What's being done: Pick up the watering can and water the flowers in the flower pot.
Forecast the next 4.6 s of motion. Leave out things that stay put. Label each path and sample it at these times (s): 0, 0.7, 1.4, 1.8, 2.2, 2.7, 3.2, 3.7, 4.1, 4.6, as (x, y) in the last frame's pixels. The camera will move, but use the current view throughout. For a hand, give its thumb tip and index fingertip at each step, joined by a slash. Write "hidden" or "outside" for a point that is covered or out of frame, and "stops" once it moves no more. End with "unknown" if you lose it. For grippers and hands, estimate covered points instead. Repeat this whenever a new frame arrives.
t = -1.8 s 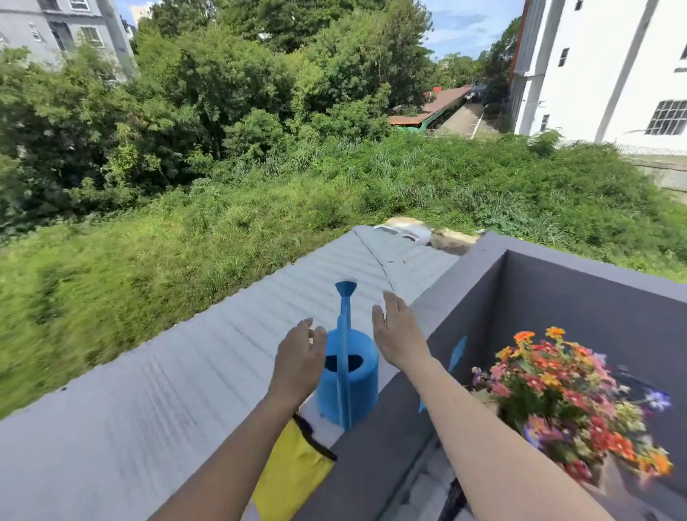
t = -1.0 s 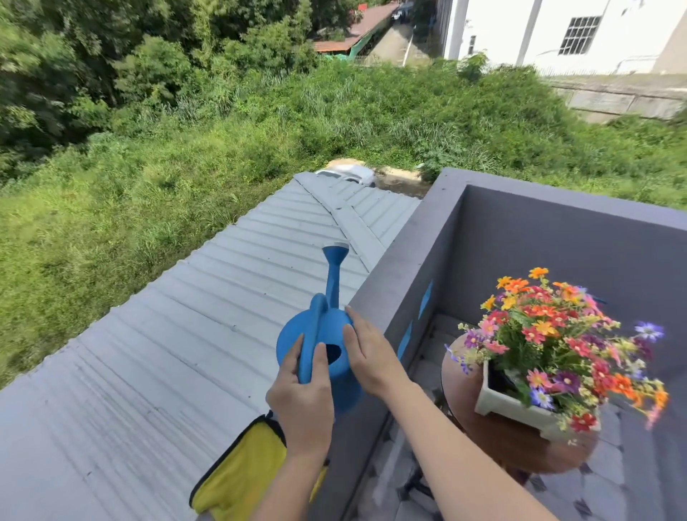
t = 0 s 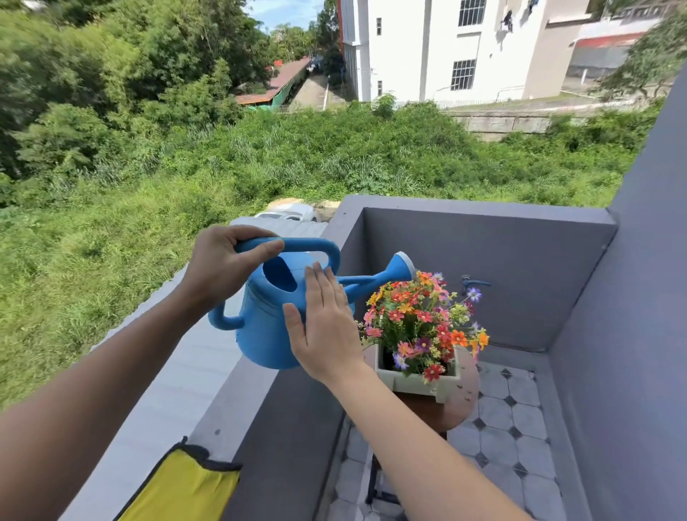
blue watering can: (281, 309) (262, 286) (254, 278) (238, 290) (235, 284) (251, 280) (260, 282) (259, 281) (258, 253) (265, 241)
left hand: (280, 242)/(281, 239) (295, 214)/(289, 208) (305, 215)/(297, 209) (297, 221)/(291, 216) (297, 214)/(291, 211) (313, 206)/(305, 205) (323, 212)/(315, 212) (328, 207)/(319, 208) (317, 189)/(309, 190) (325, 178)/(314, 182)
right hand: (290, 303)/(311, 263) (271, 272)/(297, 251) (272, 272)/(296, 245) (253, 281)/(283, 254) (257, 275)/(282, 249) (272, 271)/(295, 243) (281, 271)/(302, 244) (285, 269)/(304, 243) (279, 248)/(296, 225) (286, 236)/(301, 217)

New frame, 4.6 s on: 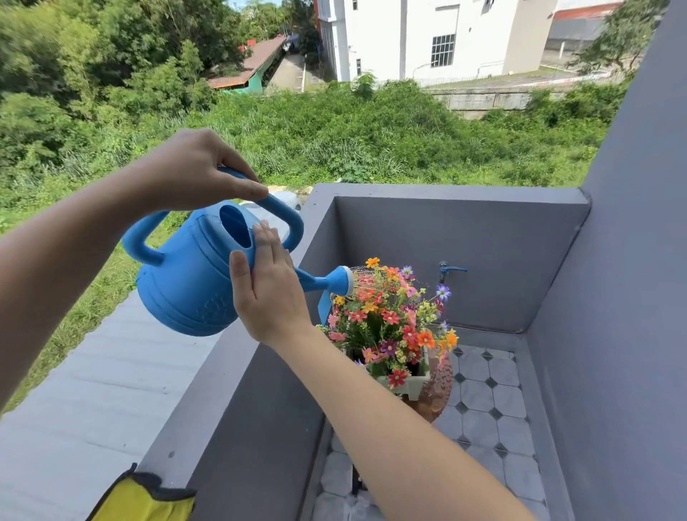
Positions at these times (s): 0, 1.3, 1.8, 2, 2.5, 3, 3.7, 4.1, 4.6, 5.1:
blue watering can: (201, 269) (150, 307) (173, 311) (155, 319) (207, 321) (183, 331) (256, 332) (240, 328) (201, 358) (197, 373)
left hand: (273, 188)/(264, 191) (245, 208)/(240, 210) (253, 212)/(245, 217) (246, 222)/(237, 224) (288, 219)/(277, 223) (260, 224)/(247, 230) (233, 243)/(240, 246) (178, 260)/(184, 263) (148, 332)/(150, 329) (169, 366)/(169, 368)
right hand: (236, 253)/(256, 227) (199, 286)/(223, 253) (214, 291)/(237, 258) (204, 298)/(227, 264) (250, 294)/(266, 262) (233, 297)/(241, 268) (261, 307)/(266, 271) (229, 294)/(238, 264) (197, 331)/(213, 304) (209, 353)/(215, 329)

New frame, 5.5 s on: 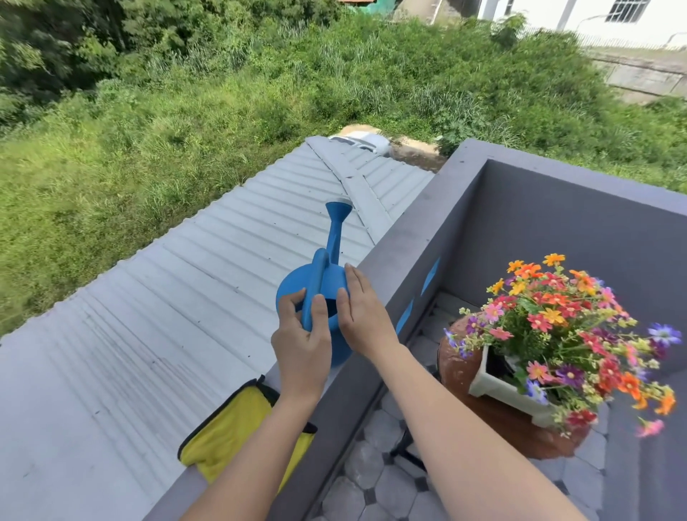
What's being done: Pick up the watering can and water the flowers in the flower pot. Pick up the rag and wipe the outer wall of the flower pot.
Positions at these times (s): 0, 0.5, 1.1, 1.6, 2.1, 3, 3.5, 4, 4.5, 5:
blue watering can: (317, 304) (327, 319) stops
yellow rag with black trim: (236, 435) (236, 435) (249, 454) (287, 460) (448, 438) (512, 379) (538, 350) (543, 338) (518, 332) (549, 324)
white square flower pot with colorful flowers: (545, 360) (545, 360) (545, 360) (545, 360) (545, 360) (554, 345) (564, 327) (564, 321) (553, 317) (559, 315)
left hand: (316, 296)/(309, 296) (244, 351)/(248, 333) (253, 396)/(227, 382) (287, 397)/(269, 414) (422, 375)/(413, 382) (467, 347)/(475, 346) (488, 319)/(490, 333) (494, 313)/(495, 323) (502, 362)/(495, 327) (510, 341)/(521, 317)
right hand: (341, 287)/(348, 263) (345, 369)/(364, 350) (278, 422)/(298, 421) (338, 404)/(350, 397) (527, 459)/(512, 461) (556, 367)/(549, 368) (561, 338)/(555, 349) (560, 336)/(569, 352) (562, 331)/(579, 340) (568, 329)/(589, 338)

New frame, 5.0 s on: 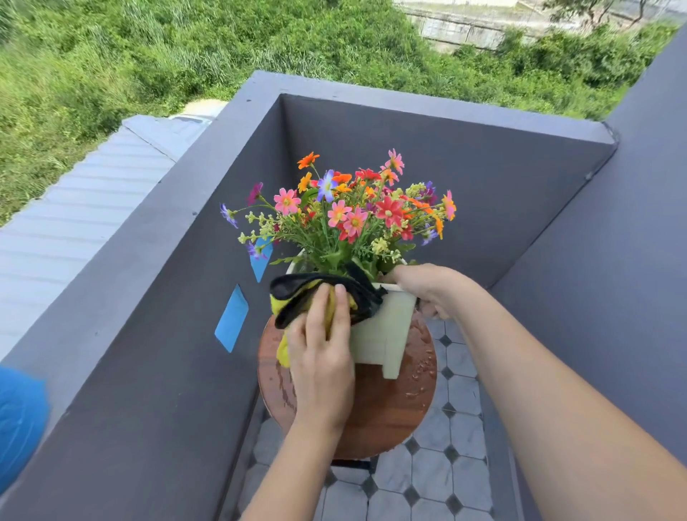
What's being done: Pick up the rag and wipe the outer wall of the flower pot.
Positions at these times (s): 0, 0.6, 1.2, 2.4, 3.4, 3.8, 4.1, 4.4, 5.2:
yellow rag with black trim: (320, 303) (335, 344) (307, 320) (317, 315) (318, 299) (309, 323) (292, 341) (300, 337) (334, 337)
white square flower pot with colorful flowers: (352, 276) (348, 274) (346, 270) (376, 281) (384, 282) (376, 299) (360, 315) (369, 305) (381, 300)
left hand: (326, 322)/(329, 287) (345, 355)/(369, 329) (315, 338)/(298, 296) (302, 288)/(320, 292) (308, 266)/(308, 262) (297, 292)/(301, 293) (283, 295)/(291, 304) (286, 301)/(294, 296) (314, 326)/(305, 305)
right hand: (388, 282)/(407, 286) (382, 281)/(393, 291) (382, 277)/(399, 281) (406, 294)/(397, 299) (414, 292)/(415, 303) (419, 294)/(420, 300) (426, 362)/(407, 330) (425, 313)/(426, 318) (415, 325)/(424, 330)

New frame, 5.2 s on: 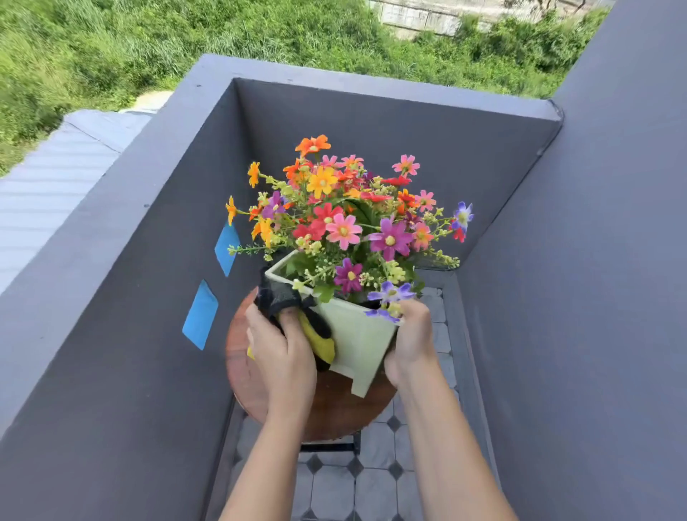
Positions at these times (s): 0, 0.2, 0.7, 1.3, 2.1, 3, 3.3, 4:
yellow rag with black trim: (303, 322) (304, 325) (343, 352) (353, 369) (291, 355) (297, 351) (303, 358) (323, 353)
white square flower pot with colorful flowers: (343, 279) (348, 276) (348, 273) (346, 267) (348, 275) (352, 286) (354, 294) (348, 272)
left hand: (281, 313)/(271, 293) (285, 338)/(267, 296) (345, 371)/(359, 346) (349, 391)/(372, 370) (283, 372)/(276, 319) (276, 305)/(293, 296) (282, 314)/(293, 300) (301, 327)/(294, 283)
right hand: (380, 302)/(390, 307) (395, 288)/(399, 301) (387, 289)/(405, 292) (399, 293)/(415, 295) (399, 298)/(415, 300) (413, 276)/(396, 279) (355, 311)/(418, 313) (381, 301)/(396, 298)

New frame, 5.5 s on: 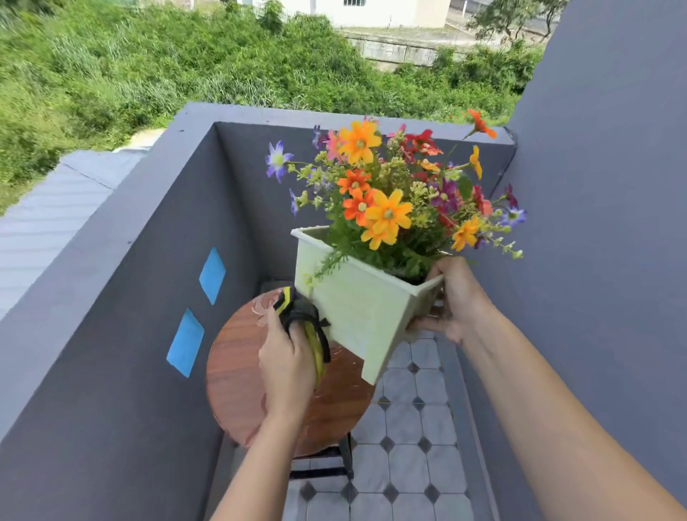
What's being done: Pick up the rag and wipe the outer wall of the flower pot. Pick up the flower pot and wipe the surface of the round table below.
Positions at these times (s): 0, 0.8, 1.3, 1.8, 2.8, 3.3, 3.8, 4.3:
yellow rag with black trim: (307, 328) (300, 408) (337, 382) (350, 354) (256, 319) (241, 368) (279, 423) (325, 436)
white square flower pot with colorful flowers: (381, 258) (436, 255) (440, 254) (438, 261) (413, 259) (406, 255) (412, 249) (427, 244)
left hand: (289, 320)/(294, 301) (325, 477)/(325, 403) (383, 404)/(362, 389) (381, 352)/(370, 326) (272, 304)/(247, 291) (249, 357)/(216, 353) (315, 410)/(273, 409) (340, 465)/(346, 420)
right hand: (423, 276)/(428, 278) (464, 281)/(470, 277) (466, 279)/(473, 276) (465, 286)/(471, 279) (435, 287)/(445, 285) (428, 283)/(447, 277) (436, 278)/(454, 273) (456, 274)/(472, 272)

